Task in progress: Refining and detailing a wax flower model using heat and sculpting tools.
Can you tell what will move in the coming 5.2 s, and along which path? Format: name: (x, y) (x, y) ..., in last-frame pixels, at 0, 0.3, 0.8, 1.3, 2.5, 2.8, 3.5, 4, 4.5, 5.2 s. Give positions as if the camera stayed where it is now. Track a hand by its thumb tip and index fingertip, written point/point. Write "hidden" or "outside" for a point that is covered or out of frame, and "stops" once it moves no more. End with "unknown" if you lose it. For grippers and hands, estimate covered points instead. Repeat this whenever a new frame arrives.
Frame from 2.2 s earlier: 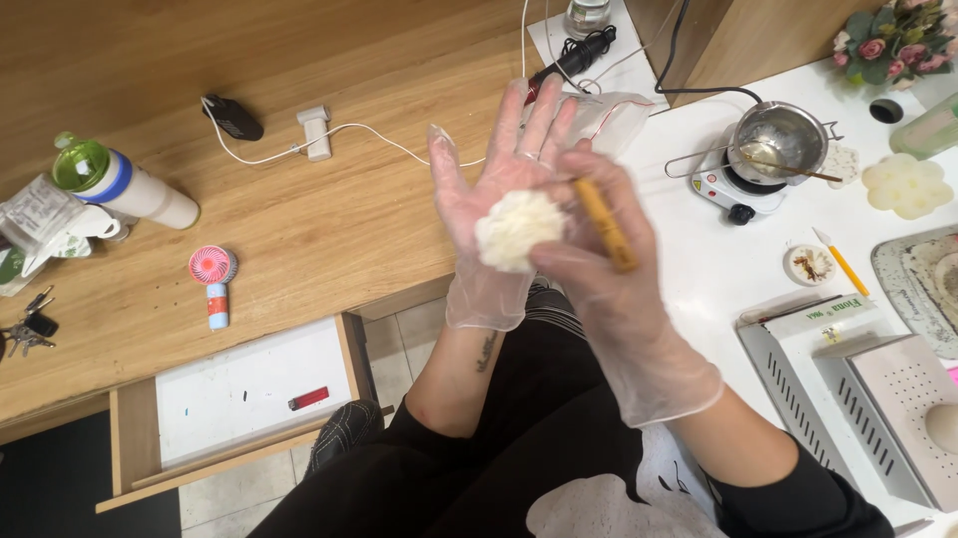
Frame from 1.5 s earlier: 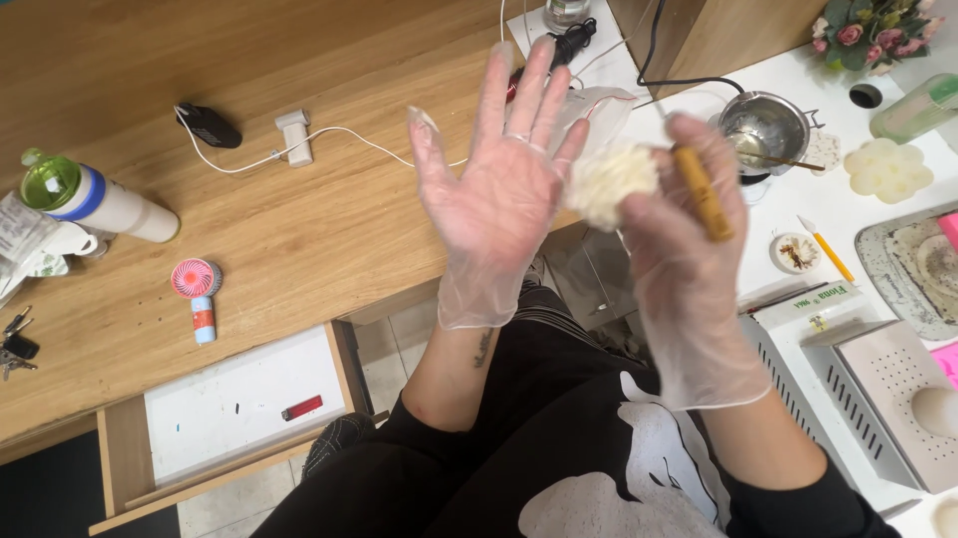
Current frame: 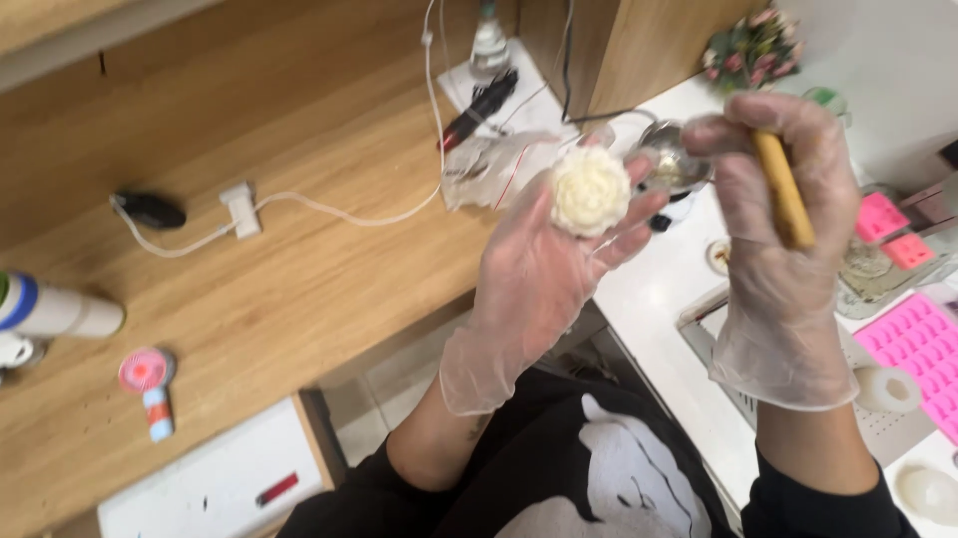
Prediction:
white wax flower: (588, 191) (649, 210) (740, 215) (748, 215) (741, 263) (742, 250) (752, 196) (773, 200) (768, 198) (761, 196)
wooden-handled needle tool: (777, 179) (926, 218) outside outside outside outside outside outside outside outside
left hand: (538, 176)/(599, 142) (608, 186)/(669, 143) (686, 180)/(761, 142) (690, 181)/(761, 147) (686, 215)/(780, 200) (697, 200)/(794, 216) (688, 149)/(797, 112) (713, 158)/(813, 125) (709, 157)/(803, 124) (707, 155)/(794, 123)
right hand: (707, 163)/(736, 113) outside/(873, 243) outside/(901, 301) (932, 341)/(879, 293) outside/(947, 266) outside/(912, 248) outside outside/(893, 319) outside/(874, 289) outside/(910, 312)

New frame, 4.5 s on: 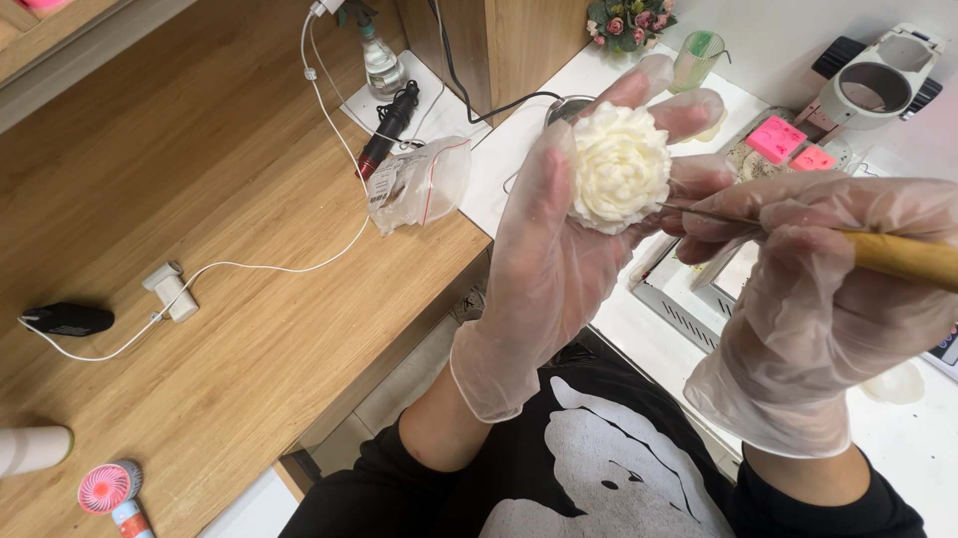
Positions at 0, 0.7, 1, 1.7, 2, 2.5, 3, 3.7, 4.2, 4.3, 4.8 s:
white wax flower: (618, 166) (614, 164) (618, 166) (604, 161) (615, 150) (672, 151) (684, 164) (705, 170) (798, 182) (817, 181) (855, 204)
wooden-handled needle tool: (853, 247) (876, 237) (842, 225) (749, 274) (810, 211) outside outside (763, 185) outside outside outside
left hand: (545, 145)/(634, 85) (545, 141)/(628, 84) (548, 143)/(633, 94) (526, 137)/(624, 110) (542, 133)/(630, 109) (622, 113)/(705, 93) (631, 121)/(722, 108) (633, 125)/(734, 127) (772, 144)/(810, 150) (799, 139)/(831, 152) (874, 148)/(924, 183)
right hand: (816, 224)/(735, 226) (831, 243)/(767, 241) (809, 230)/(794, 228) (702, 265)/(703, 270) (773, 201)/(756, 220) (905, 183)/(865, 197) outside (686, 221)/(732, 145) (927, 258)/outside outside outside

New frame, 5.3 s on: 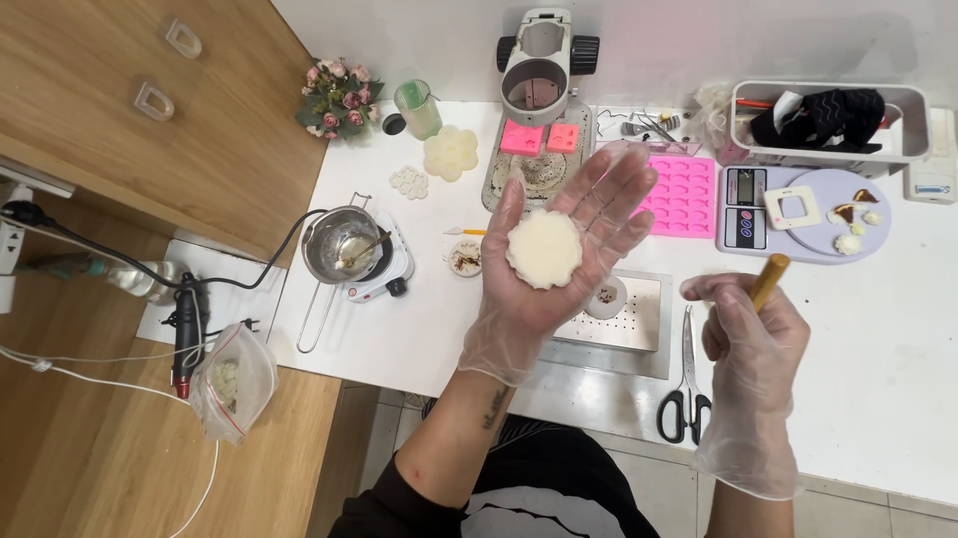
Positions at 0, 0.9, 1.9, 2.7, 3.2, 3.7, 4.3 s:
white wax flower: (543, 248) (544, 280) (667, 294) (696, 317) (794, 218) (715, 232) (680, 230)
wooden-handled needle tool: (762, 287) (846, 336) (718, 348) stops
white square frame: (792, 206) (792, 206) (792, 206) (792, 206) (792, 206) (792, 206) (773, 210)
left hand: (511, 173)/(608, 151) (538, 225)/(565, 260) (614, 250)/(668, 265) (678, 286)/(684, 271) (662, 289)/(678, 291) (665, 188)/(698, 204) (640, 197)/(686, 207)
right hand: (724, 291)/(712, 290) (837, 348)/(822, 348) (769, 310)/(750, 304) (736, 330)/(709, 309) (824, 217)/(817, 206) (746, 217)/(727, 211) (742, 224)/(804, 191)

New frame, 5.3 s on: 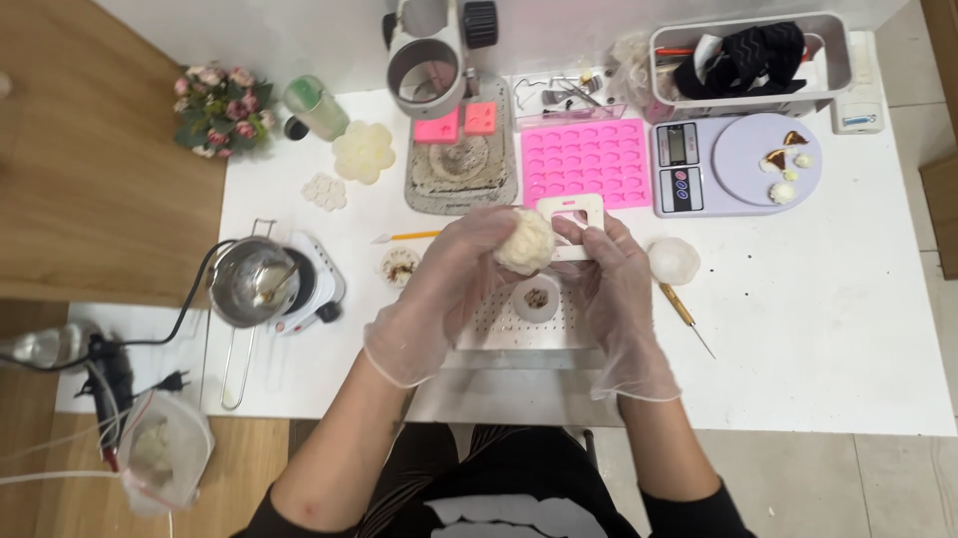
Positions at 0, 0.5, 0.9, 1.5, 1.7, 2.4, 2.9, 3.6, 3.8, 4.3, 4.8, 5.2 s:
white wax flower: (524, 241) (548, 270) (571, 284) (568, 321) (548, 336) (498, 332) (476, 352) (357, 378) (402, 377) (440, 433) (451, 437) (459, 411)
white square frame: (570, 226) (552, 272) (574, 284) (567, 320) (548, 337) (501, 333) (481, 351) (361, 377) (405, 376) (444, 433) (452, 436) (462, 411)
left hand: (505, 210)/(534, 214) (554, 249)/(540, 214) (583, 269)/(569, 235) (484, 272)/(510, 252) (492, 307)/(551, 295) (435, 300)/(507, 275) (408, 313)/(486, 291) (298, 359)/(364, 316) (327, 353)/(413, 321) (362, 391)/(439, 348) (433, 427)/(467, 396) (413, 366)/(472, 349)
right hand: (590, 230)/(573, 215) (583, 274)/(558, 241) (628, 283)/(592, 259) (635, 311)/(599, 285) (598, 317)/(555, 304) (518, 360)/(523, 270) (491, 416)/(460, 311) (586, 387)/(577, 308) (472, 439)/(465, 317) (475, 481)/(420, 387) (477, 489)/(427, 388) (491, 466)/(447, 359)

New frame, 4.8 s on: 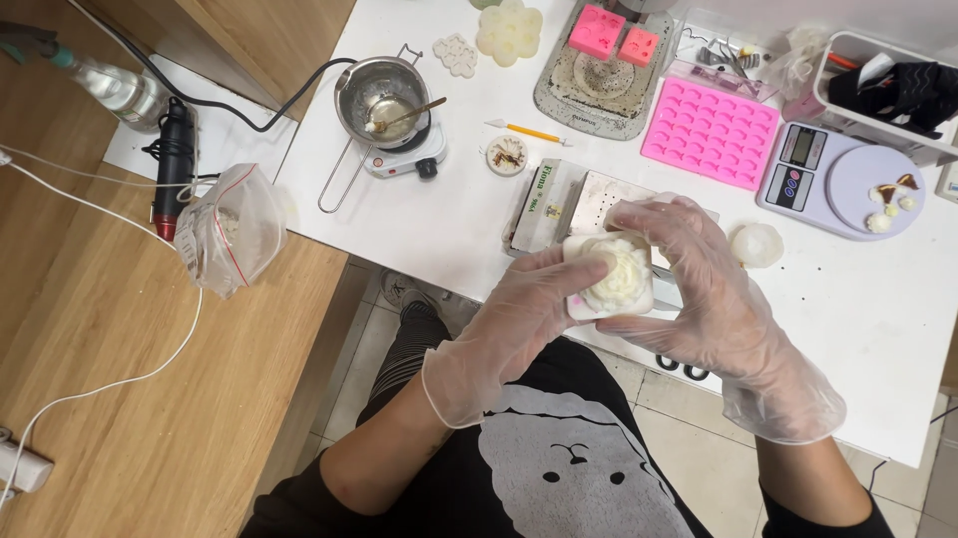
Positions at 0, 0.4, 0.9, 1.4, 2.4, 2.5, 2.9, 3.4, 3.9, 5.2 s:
white wax flower: (614, 273) (624, 257) (720, 124) outside outside outside outside outside outside outside
white square frame: (608, 276) (620, 260) (716, 127) outside outside outside outside outside outside outside
left hand: (597, 260)/(620, 253) (593, 201)/(637, 214) (666, 67)/(712, 103) (527, 106)/(562, 117) (510, 151)/(544, 155) (510, 153)/(543, 157) (512, 152)/(546, 155) (510, 155)/(543, 156) (502, 150)/(539, 151) (274, 284)/(292, 322)
right hand: (602, 335)/(617, 219) (622, 320)/(641, 202) (704, 187)/(769, 60) (734, 11)/outside (678, 1)/outside outside outside outside outside (729, 235)/(721, 246)

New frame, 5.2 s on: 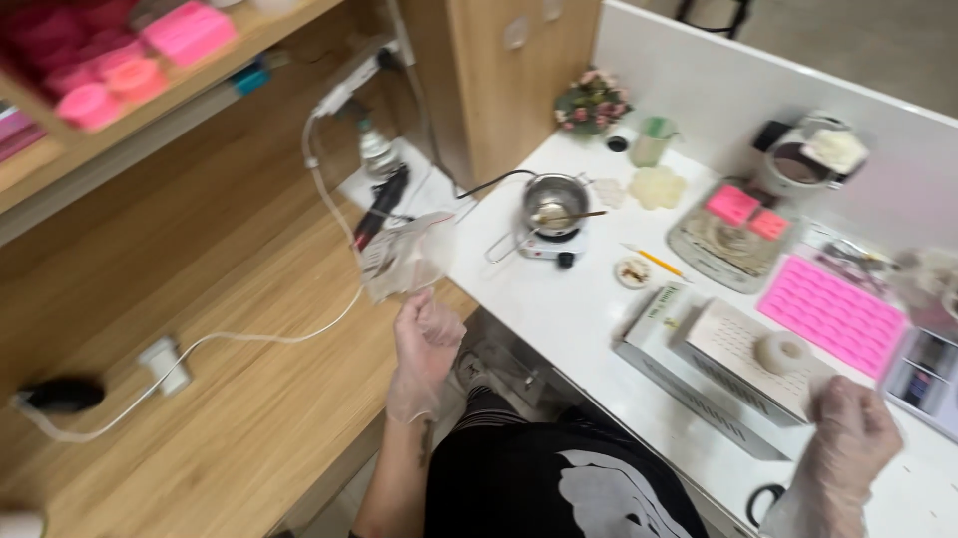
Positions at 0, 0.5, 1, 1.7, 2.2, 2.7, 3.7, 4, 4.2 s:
left hand: (422, 290)/(419, 325) (428, 293)/(415, 327) (484, 271)/(487, 294) (521, 273)/(515, 292) unknown
right hand: (837, 398)/(826, 408) (818, 403)/(804, 441) (811, 402)/(796, 436) (926, 293)/(928, 293) (828, 240)/(829, 245) (870, 238)/(870, 242) (601, 289)/(596, 284) (599, 280)/(588, 291) (611, 274)/(599, 290)

